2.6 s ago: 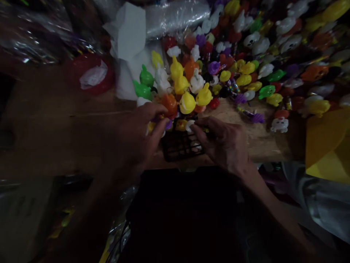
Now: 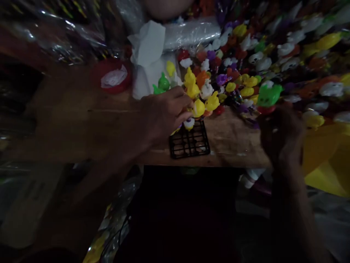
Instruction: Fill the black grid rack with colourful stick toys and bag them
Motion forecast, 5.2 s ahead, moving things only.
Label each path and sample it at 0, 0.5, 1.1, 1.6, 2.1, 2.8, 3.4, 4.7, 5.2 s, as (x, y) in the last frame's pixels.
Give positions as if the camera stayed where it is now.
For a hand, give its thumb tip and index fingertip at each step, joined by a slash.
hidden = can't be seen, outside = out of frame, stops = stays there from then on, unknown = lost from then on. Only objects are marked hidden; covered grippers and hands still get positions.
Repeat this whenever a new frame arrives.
green animal stick toy with red collar: (269, 94) (236, 108) (195, 126) (194, 125) (187, 128) (185, 125) (183, 122) (176, 133) (176, 133)
left hand: (192, 109)/(191, 108) (191, 110)/(190, 106) (189, 109)/(188, 102) (187, 109)/(187, 102) (188, 107)/(187, 100) (185, 136)/(187, 114) (185, 128)/(191, 107) (180, 153)/(185, 146) (179, 158)/(186, 153)

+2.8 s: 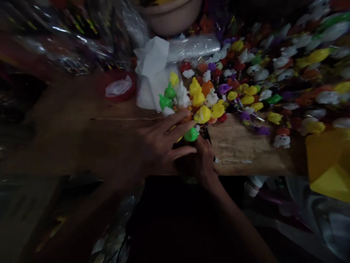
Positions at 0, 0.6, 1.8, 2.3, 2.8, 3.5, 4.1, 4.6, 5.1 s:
green animal stick toy with red collar: (191, 134) (188, 131) (183, 141) stops
black-headed stick toy: hidden hidden hidden hidden (228, 134) (229, 124) hidden hidden (217, 147)
small yellow stick toy: hidden hidden hidden hidden hidden (254, 106) (234, 143) (205, 157) (196, 136)
left hand: (192, 145)/(194, 124) (191, 137)/(197, 117) (184, 163)/(188, 156) (184, 169)/(191, 162) (219, 154)/(235, 148) (223, 142)/(232, 129) (227, 169)/(230, 159) (212, 164)/(211, 151) (201, 169)/(203, 158)
right hand: (186, 142)/(184, 145) (185, 141)/(184, 145) (246, 114)/(246, 105) (205, 97)/(202, 96) (241, 133)/(239, 133) (264, 108)/(261, 104) (238, 150)/(233, 147) (211, 161)/(208, 165) (226, 157)/(223, 151)

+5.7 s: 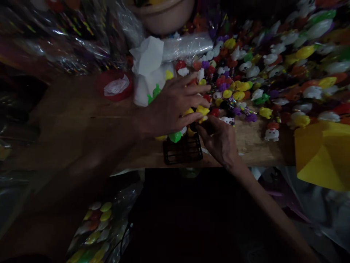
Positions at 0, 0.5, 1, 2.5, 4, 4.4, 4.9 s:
white clown-face stick toy: (227, 121) (227, 121) (228, 121) (222, 106) hidden hidden hidden
yellow animal stick toy with orange collar: hidden hidden hidden hidden (241, 118) (219, 127) (202, 130)
left hand: (199, 116)/(206, 108) (202, 112)/(206, 112) (201, 116)/(201, 116) unknown
right hand: (198, 127)/(197, 127) (195, 123)/(193, 125) (225, 132)/(224, 121) (303, 84)/(306, 84) (247, 128)/(242, 132) (202, 140)/(201, 139) (191, 134)/(190, 138)

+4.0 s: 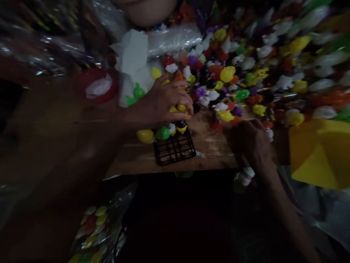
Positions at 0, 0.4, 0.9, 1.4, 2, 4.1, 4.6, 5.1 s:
yellow animal stick toy with orange collar: (225, 115) (197, 130) (177, 133) hidden hidden (182, 120) stops
white animal stick toy: hidden hidden hidden hidden hidden (183, 122) (196, 112) (196, 112)
left hand: (183, 115)/(182, 116) (180, 119)/(182, 115) (179, 114)/(181, 115) (187, 130)/(185, 115) (202, 137)/(210, 115) (171, 159)/(174, 138) (156, 147)/(149, 136) (159, 135)/(162, 124)
right hand: (232, 126)/(228, 130) (185, 142)/(185, 141) (173, 136)/(174, 141) (170, 137)/(167, 141) (237, 113)/(229, 109) (193, 133)/(194, 123) (208, 97)/(206, 96) (243, 80)/(242, 77)

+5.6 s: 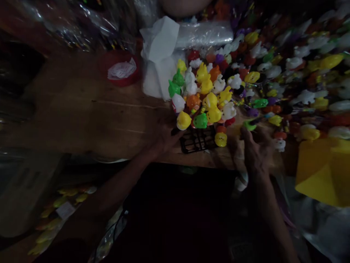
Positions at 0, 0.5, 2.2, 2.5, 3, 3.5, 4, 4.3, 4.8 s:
yellow animal stick toy with green collar: (221, 138) (226, 141) (203, 135) (199, 138) (187, 138) (187, 140) (185, 135) stops
right hand: (242, 123)/(241, 128) (224, 141)/(228, 133) (187, 141)/(190, 145) (188, 143)/(190, 148) (184, 142)/(186, 148) (185, 143)/(183, 149) (227, 140)/(224, 136) (228, 120)/(224, 120) (268, 106)/(261, 103)

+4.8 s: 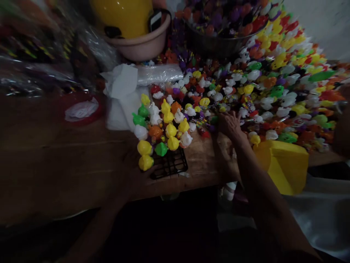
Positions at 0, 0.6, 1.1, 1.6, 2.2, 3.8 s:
green animal stick toy with purple collar: (214, 120) (190, 148) (193, 144) (183, 147) (165, 156) (157, 162)
left hand: (155, 164)/(153, 152) (156, 163)/(143, 153) (154, 164)/(153, 161) (155, 163)/(152, 160) (156, 162)/(157, 157) (151, 165)/(149, 158)
right hand: (222, 120)/(217, 118) (198, 157)/(202, 149) (205, 159)/(204, 160) (169, 160)/(169, 161) (161, 161)/(166, 166) unknown

